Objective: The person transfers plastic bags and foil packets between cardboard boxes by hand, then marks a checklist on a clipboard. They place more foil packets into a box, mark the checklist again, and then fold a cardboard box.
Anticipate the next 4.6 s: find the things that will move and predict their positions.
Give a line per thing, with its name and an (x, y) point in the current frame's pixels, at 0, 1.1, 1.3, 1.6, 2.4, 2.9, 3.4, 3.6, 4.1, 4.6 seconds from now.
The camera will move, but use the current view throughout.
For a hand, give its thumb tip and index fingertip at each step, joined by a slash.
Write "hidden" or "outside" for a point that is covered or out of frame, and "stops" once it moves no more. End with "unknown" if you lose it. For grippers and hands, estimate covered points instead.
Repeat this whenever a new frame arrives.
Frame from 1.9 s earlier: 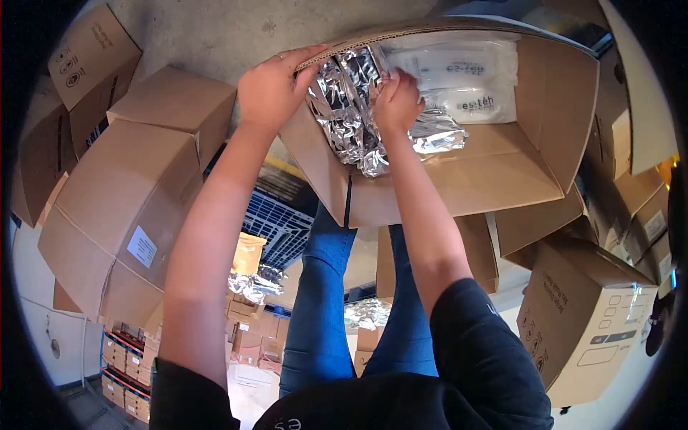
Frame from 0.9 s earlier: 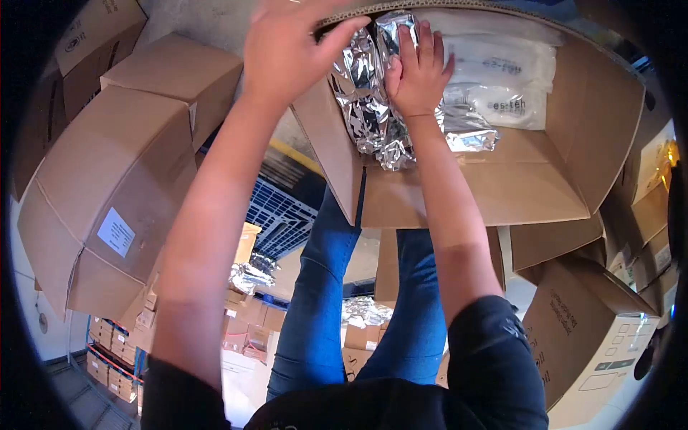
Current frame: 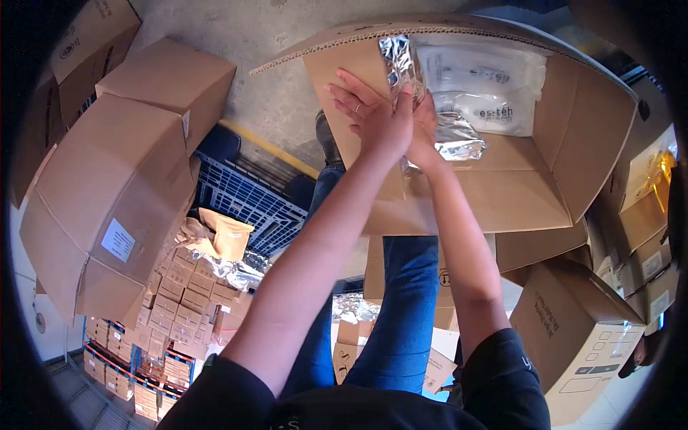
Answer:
open cardboard box with foil packets and plastic bags: (470, 134) (486, 133) (490, 132) (491, 135) (522, 196) stops
silver foil packet: (404, 82) (409, 71) (408, 67) (405, 64) (425, 109) (425, 109) (425, 109) (425, 109) hidden hidden
left hand: (407, 83)/(336, 77) (428, 81)/(362, 68) (424, 79)/(346, 59) (427, 80)/(353, 54) (293, 272)/(278, 247) (269, 361)/(269, 346) unknown
right hand: (381, 122)/(421, 90) (366, 137)/(412, 82) (370, 136)/(417, 84) (369, 137)/(420, 87) (465, 283)/(469, 265) (419, 331)/(428, 319) (243, 384)/(266, 360) (241, 376)/(262, 347) (404, 259)/(418, 218) unknown

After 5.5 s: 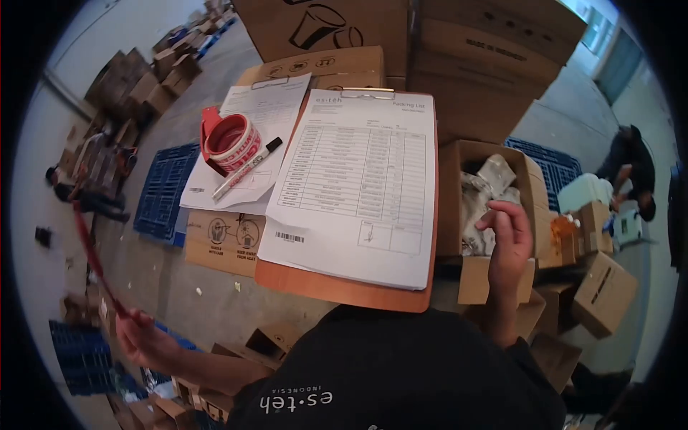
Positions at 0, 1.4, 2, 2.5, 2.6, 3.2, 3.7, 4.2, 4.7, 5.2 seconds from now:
red pen: (95, 261) (408, 159) (398, 159) (427, 159) (429, 159) (460, 189) (413, 290) (418, 363) (182, 279) (167, 254)
left hand: (122, 323)/(116, 307) (339, 275)/(341, 213) (333, 283)/(340, 216) unknown
right hand: (496, 218)/(489, 201) (401, 147)/(406, 147) (396, 155)/(404, 162) (421, 153)/(426, 160) (420, 153)/(426, 161) (464, 161)/(464, 162) (435, 232)/(443, 211) (449, 302)/(459, 269) (193, 237)/(196, 217) (175, 229)/(176, 214)

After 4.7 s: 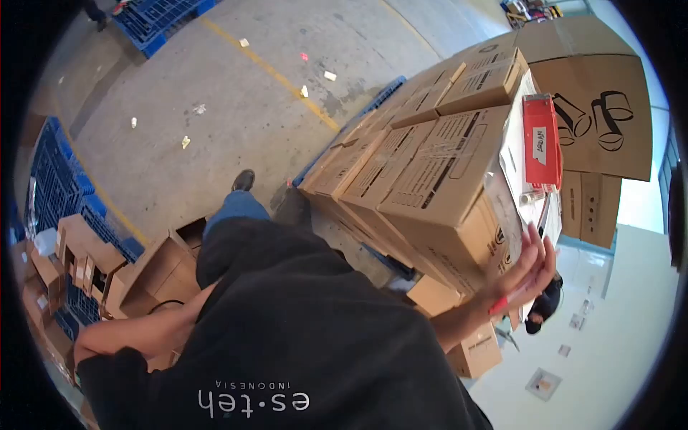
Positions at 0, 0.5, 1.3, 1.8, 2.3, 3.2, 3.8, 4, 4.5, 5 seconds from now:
red pen: (516, 290) (495, 242) (492, 246) (489, 252) (484, 255) (484, 259) (485, 260) (484, 258) (483, 256) (494, 247)
left hand: (228, 287)/(228, 290) (191, 242)/(188, 247) (177, 228)/(172, 235) (170, 228)/(165, 238) (172, 229)/(168, 239) (172, 229)/(168, 241) (173, 232)/(167, 246) (175, 232)/(169, 245) (179, 232)/(172, 246) (191, 222)/(181, 234)
right hand: (536, 251)/(546, 236) (515, 204)/(540, 207) (513, 221)/(524, 212) (514, 229)/(525, 216) (516, 228)/(523, 215) (518, 232)/(524, 218) (517, 234)/(524, 221) (516, 232)/(526, 218) stops

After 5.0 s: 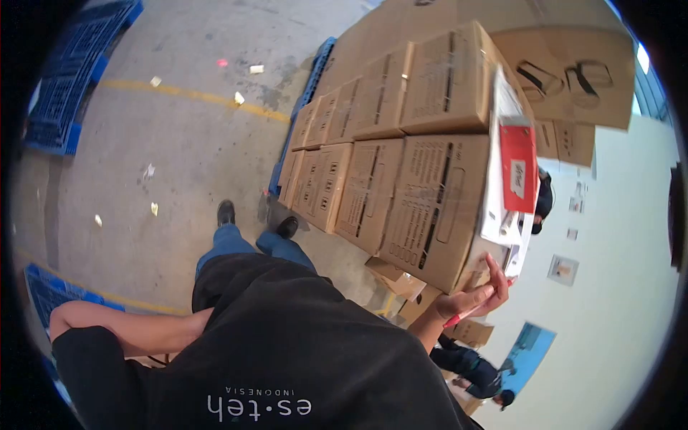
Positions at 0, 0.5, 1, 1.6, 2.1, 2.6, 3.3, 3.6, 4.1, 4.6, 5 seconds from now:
red pen: (475, 306) (533, 309) (533, 253) (537, 259) (540, 225) (540, 225) (541, 229) (541, 229) (539, 227) (540, 229) (528, 262)
black pen: hidden hidden hidden hidden (536, 244) (511, 217) stops
left hand: (232, 322)/(228, 331) (378, 296)/(353, 301) (517, 246)/(528, 236) (517, 233)/(523, 220) (543, 278)/(548, 266) (511, 251)/(530, 228) (499, 278)/(515, 250) stops
right hand: (492, 289)/(498, 271) (535, 295)/(533, 286) (534, 239)/(539, 233) (544, 245)/(541, 232) (534, 214)/(534, 216) (534, 213)/(533, 217) (535, 217)/(534, 219) (536, 217)/(533, 220) (533, 218)/(530, 219) (534, 218)/(532, 222) (533, 248)/(530, 247)

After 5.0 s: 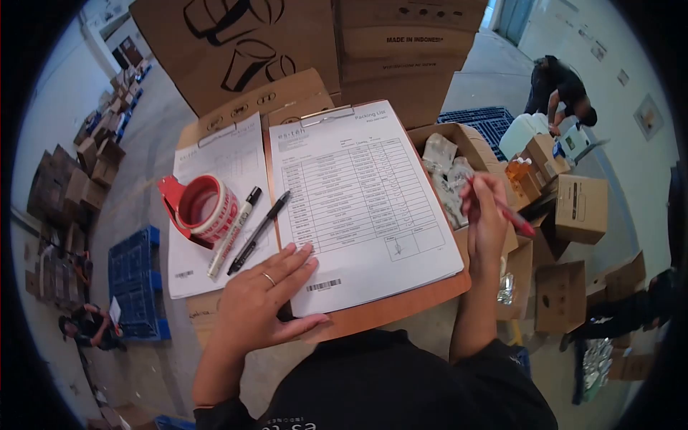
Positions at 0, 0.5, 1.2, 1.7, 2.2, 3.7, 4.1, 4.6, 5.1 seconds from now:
red pen: (502, 207) (489, 240) (449, 226) (443, 224) (447, 223) (447, 173) (452, 175) (458, 177) (509, 173)
left hand: (325, 315)/(313, 263) (360, 312)/(339, 258) (259, 282)/(260, 273) (260, 282)/(258, 265) (255, 279)/(259, 265) (308, 294)/(310, 279) (308, 298)/(313, 279) (310, 299)/(312, 278) (297, 286)/(301, 267)
right hand: (482, 179)/(479, 181) (472, 219)/(460, 215) (438, 217)/(428, 212) (432, 216)/(422, 213) (433, 216)/(423, 210) (408, 175)/(415, 174) (415, 172)/(423, 175) (421, 176)/(428, 175) (486, 153)/(483, 155)

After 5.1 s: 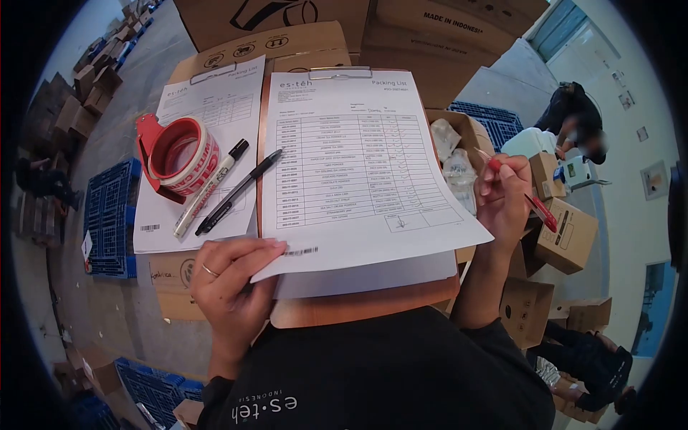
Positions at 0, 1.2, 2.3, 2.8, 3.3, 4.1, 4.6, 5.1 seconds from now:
red pen: (525, 196) (436, 107) (486, 170) (515, 196) (283, 176) (314, 153) hidden hidden
packing list sheet on clipboard: (357, 174) (309, 51) (318, 96) (357, 175) stops
left hand: (269, 264)/(277, 246) (179, 133)/(175, 114) (127, 173)/(174, 190) (224, 210)/(215, 229) (273, 307)/(264, 308) (360, 330)/(349, 327) (367, 292)/(369, 287) (334, 328)/(332, 322)
right hand: (507, 166)/(504, 167) (399, 106)/(405, 109) (474, 142)/(471, 137) (522, 166)/(524, 154) (307, 149)/(308, 139) (394, 391)/(388, 391) (339, 409)/(333, 406) (277, 373)/(288, 381)

